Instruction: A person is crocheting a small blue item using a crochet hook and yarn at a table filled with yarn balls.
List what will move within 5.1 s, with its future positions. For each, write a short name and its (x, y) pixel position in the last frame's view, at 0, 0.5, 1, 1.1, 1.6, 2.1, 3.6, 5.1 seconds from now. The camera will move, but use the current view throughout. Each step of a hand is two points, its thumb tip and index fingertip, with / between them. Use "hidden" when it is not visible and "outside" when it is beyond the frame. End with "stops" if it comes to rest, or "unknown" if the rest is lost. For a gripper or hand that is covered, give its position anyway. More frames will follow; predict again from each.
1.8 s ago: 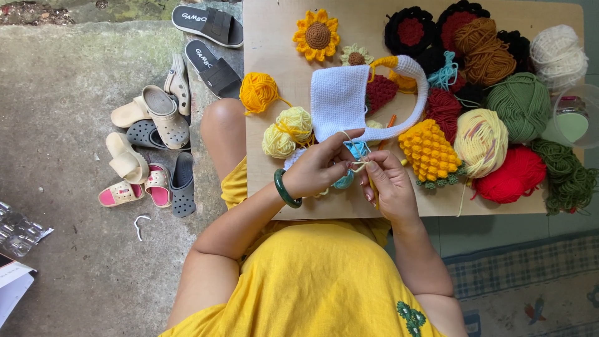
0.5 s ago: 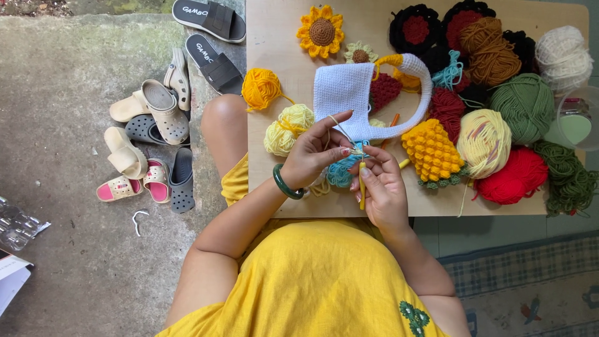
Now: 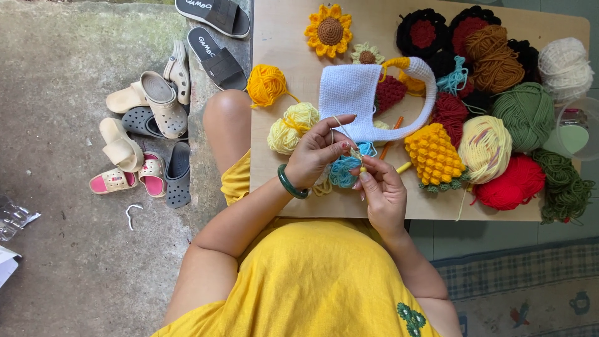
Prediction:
yellow-handled crochet hook: (363, 175) (361, 176) (360, 183) (361, 185) (364, 190) (367, 192) (374, 184) (367, 176)
small pale yellow crochet piece: (356, 154) (354, 154) (353, 158) (353, 160) (354, 160) (356, 160) (361, 165) (356, 164)
left hand: (352, 143)/(351, 114) (352, 142)/(349, 112) (352, 144)/(357, 123) (352, 145)/(357, 123) (353, 162)/(354, 122) (351, 156)/(354, 122) (346, 151)/(348, 129) (352, 156)/(355, 157)
right hand: (365, 175)/(364, 159) (363, 175)/(359, 161) (363, 176)/(358, 163) (365, 177)/(360, 163) (368, 180)/(362, 164) (372, 181)/(364, 164) (378, 183)/(372, 165) (368, 181)/(361, 167)

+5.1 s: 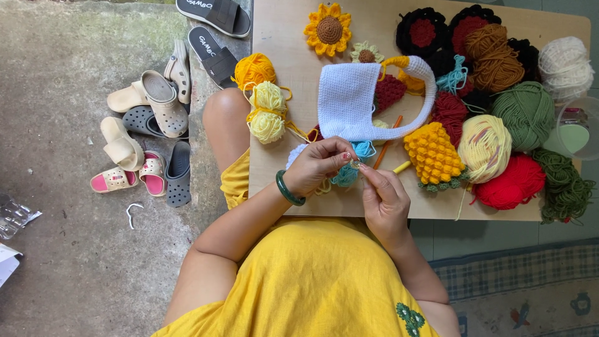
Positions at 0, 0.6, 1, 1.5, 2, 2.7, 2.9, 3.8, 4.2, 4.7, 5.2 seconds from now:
yellow-handled crochet hook: (366, 175) (365, 175) (365, 175) (365, 174) (367, 174) (372, 176) (371, 176) (372, 176) (372, 175) (376, 191) (374, 189)
small pale yellow crochet piece: (355, 163) (353, 164) (353, 162) (353, 160) (357, 162) (362, 168) (361, 165) (365, 165) (364, 167) (372, 172) (361, 179)
left hand: (350, 154)/(354, 156) (351, 156)/(351, 159) (353, 155)/(352, 158) (352, 155)/(352, 155) (356, 156)/(355, 159) (361, 161)/(362, 163) (358, 160)/(360, 162) (360, 166)/(363, 158) (359, 168)/(364, 160) (348, 186)/(350, 185) (344, 177)/(368, 165)
right hand: (366, 180)/(360, 166) (366, 181)/(358, 168) (367, 179)/(357, 166) (367, 176)/(358, 164) (366, 176)/(360, 165) (372, 179)/(370, 160) (371, 179)/(363, 166) (369, 179)/(374, 158) (369, 178)/(369, 159) (379, 184)/(379, 159) (371, 191)/(364, 175)

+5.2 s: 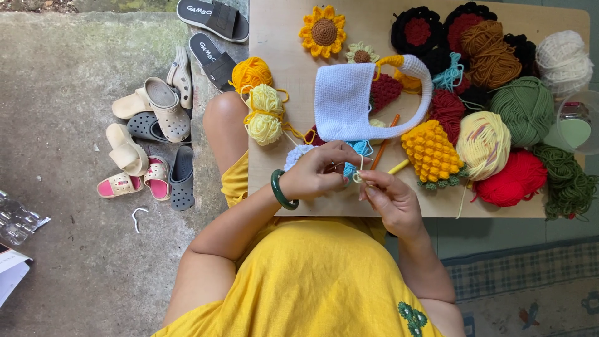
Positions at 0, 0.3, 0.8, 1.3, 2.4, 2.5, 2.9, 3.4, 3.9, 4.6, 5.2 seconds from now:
yellow-handled crochet hook: (372, 187) (370, 181) (370, 184) (371, 184) (371, 181) (369, 181) (365, 176) (361, 178) (359, 184) stops
small pale yellow crochet piece: (358, 177) (360, 168) (358, 171) (358, 172) (362, 171) (362, 172) (358, 168) (355, 168) (356, 160) stops
left hand: (341, 176)/(364, 163) (357, 178)/(369, 152) (358, 179)/(368, 150) (356, 181)/(368, 151) (357, 177)/(366, 149) (358, 174)/(366, 148) (354, 164)/(360, 140) (349, 163)/(354, 133) (351, 162)/(346, 122) (354, 161)/(355, 121) (352, 162)/(357, 124)
right hand: (369, 189)/(361, 173) (371, 180)/(364, 161) (373, 184)/(366, 163) (373, 184)/(364, 163) (374, 181)/(368, 160) (370, 181)/(374, 157) (366, 176)/(365, 162) (362, 178)/(360, 160) (362, 172)/(364, 156) (361, 173)/(365, 153) (360, 174)/(363, 158)

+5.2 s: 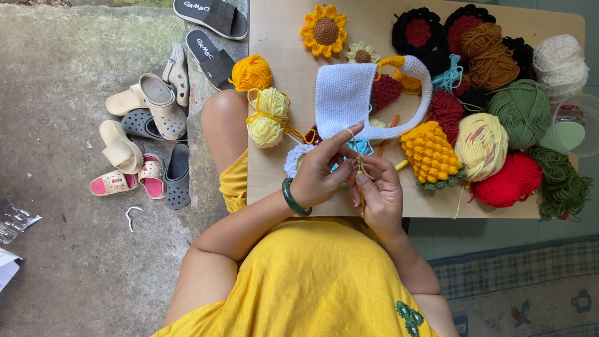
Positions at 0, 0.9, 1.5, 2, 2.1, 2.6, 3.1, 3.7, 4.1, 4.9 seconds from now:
yellow-handled crochet hook: (360, 183) (357, 186) (357, 187) (357, 187) (357, 185) (359, 169) (361, 169) (365, 170) (369, 171) (366, 181)
small pale yellow crochet piece: (358, 163) (358, 160) (357, 162) (354, 159) (352, 157) (351, 154) (350, 153) (347, 155) (348, 156) (354, 157)
left hand: (354, 163)/(360, 124) (350, 162)/(353, 120) (347, 163)/(349, 120) (344, 158)/(351, 124) (343, 158)/(349, 123) (346, 156)/(334, 110) (343, 156)/(335, 110) (338, 156)/(341, 111) (338, 158)/(344, 115) (348, 159)/(350, 120)
right hand: (361, 174)/(364, 158) (366, 167)/(362, 152) (370, 166)/(365, 165) (354, 177)/(364, 160) (355, 174)/(362, 160) (357, 169)/(362, 160) (359, 171)/(363, 162) (365, 173)/(361, 168) (369, 173)/(365, 167) (368, 179)/(364, 169)

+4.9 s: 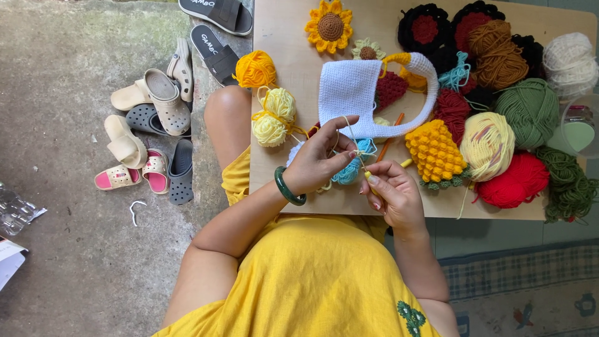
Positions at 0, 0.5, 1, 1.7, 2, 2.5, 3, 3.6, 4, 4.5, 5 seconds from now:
left hand: (352, 156)/(356, 118) (355, 160)/(359, 121) (360, 159)/(368, 151) (356, 158)/(367, 145) (345, 163)/(364, 127) (357, 162)/(363, 148) (355, 164)/(360, 155) (355, 164)/(362, 153) (354, 167)/(362, 132) (355, 168)/(359, 120) (353, 166)/(359, 124)
right hand: (372, 177)/(368, 167) (374, 180)/(371, 167) (375, 180)/(374, 157) (374, 181)/(376, 154) (374, 181)/(380, 152) (371, 182)/(365, 156) (369, 182)/(364, 161) stops

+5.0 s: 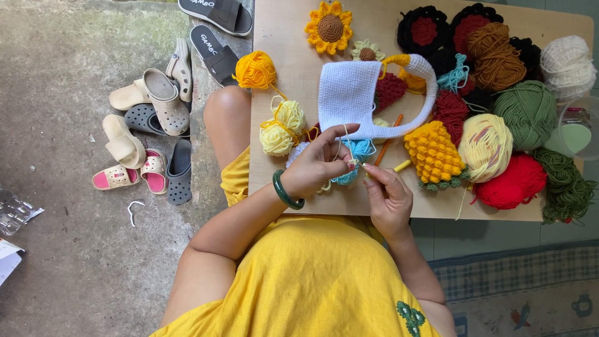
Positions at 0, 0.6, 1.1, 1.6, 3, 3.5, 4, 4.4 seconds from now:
left hand: (352, 167)/(358, 125) (349, 165)/(358, 131) (345, 167)/(360, 138) (349, 169)/(365, 139) (358, 164)/(362, 153) (358, 160)/(360, 153) (359, 167)/(364, 151) (357, 176)/(361, 123)
right hand: (367, 178)/(367, 165) (372, 180)/(367, 171) (370, 185)/(364, 174) (377, 185)/(366, 157) (376, 182)/(374, 166) (374, 181)/(370, 169) (376, 181)/(374, 165) (368, 186)/(364, 163)

